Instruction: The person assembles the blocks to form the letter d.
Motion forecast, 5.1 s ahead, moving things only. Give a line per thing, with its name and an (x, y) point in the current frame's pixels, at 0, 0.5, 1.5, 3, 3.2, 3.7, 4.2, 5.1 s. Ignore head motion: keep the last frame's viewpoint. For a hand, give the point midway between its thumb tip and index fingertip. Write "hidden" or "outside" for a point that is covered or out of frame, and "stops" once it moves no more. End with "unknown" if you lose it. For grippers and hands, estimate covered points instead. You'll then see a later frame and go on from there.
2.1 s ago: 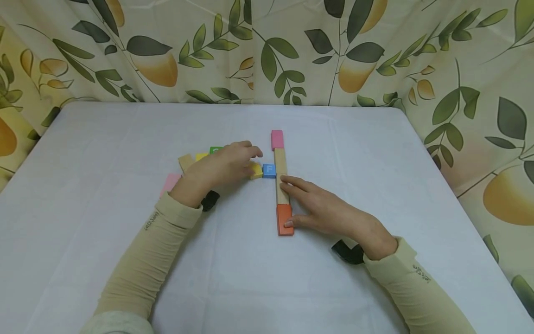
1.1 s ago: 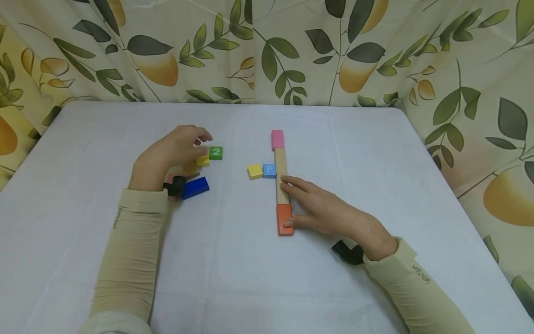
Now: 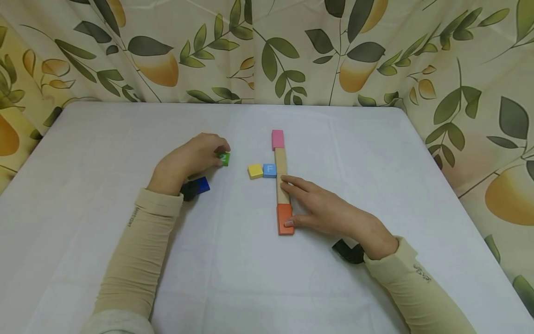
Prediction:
green number 2 block: (224, 160) (231, 165) (241, 173) stops
yellow square block: (203, 161) (203, 161) (203, 161) (203, 161) (203, 161) (205, 159) (207, 163) (220, 173)
left hand: (235, 158) (241, 167) (251, 177) (226, 149) (224, 152) (217, 160) (221, 166) (234, 176)

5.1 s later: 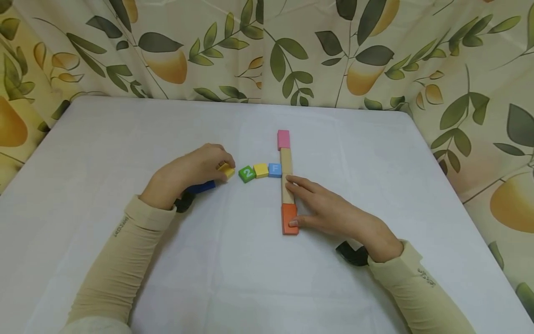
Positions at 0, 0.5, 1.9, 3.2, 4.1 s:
yellow square block: (227, 171) (231, 177) (238, 181) stops
dark blue rectangular block: (201, 186) (201, 186) hidden (200, 184) (213, 196)
left hand: (240, 175) (241, 181) (249, 180) (214, 180) (227, 194)

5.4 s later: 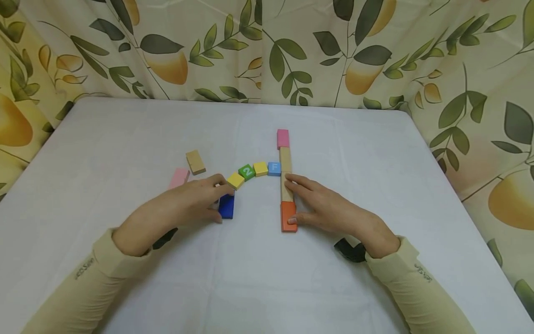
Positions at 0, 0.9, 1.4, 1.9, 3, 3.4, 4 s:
light pink rectangular block: (179, 178) (179, 178) (179, 178) hidden (182, 184) (185, 198) (197, 216)
left hand: (237, 207) (239, 204) (234, 201) (228, 193) (193, 182) (197, 197) (206, 216)

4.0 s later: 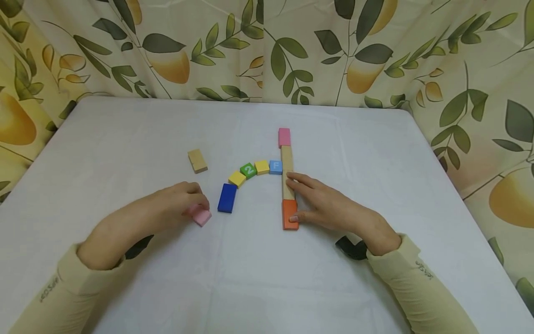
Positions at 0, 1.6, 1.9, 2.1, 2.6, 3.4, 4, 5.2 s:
light pink rectangular block: (199, 214) (239, 226) stops
short plain wooden block: (197, 161) (197, 161) (197, 161) (197, 161) (197, 161) (201, 159) (203, 158) (226, 165)
left hand: (209, 214) (247, 228) (248, 226) (249, 226) (243, 196) (213, 160) (214, 163) (234, 167)

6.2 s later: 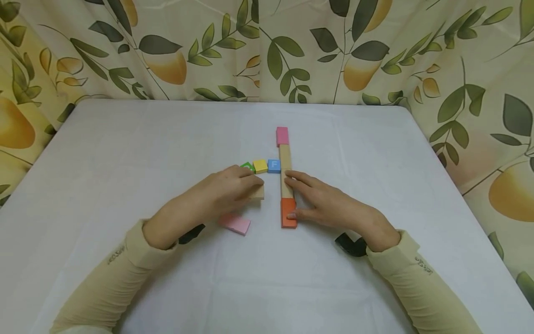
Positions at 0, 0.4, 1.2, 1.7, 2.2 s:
short plain wooden block: (256, 192) (268, 208) (273, 219) (273, 222) hidden
left hand: (264, 192) (278, 207) (283, 219) (283, 224) unknown

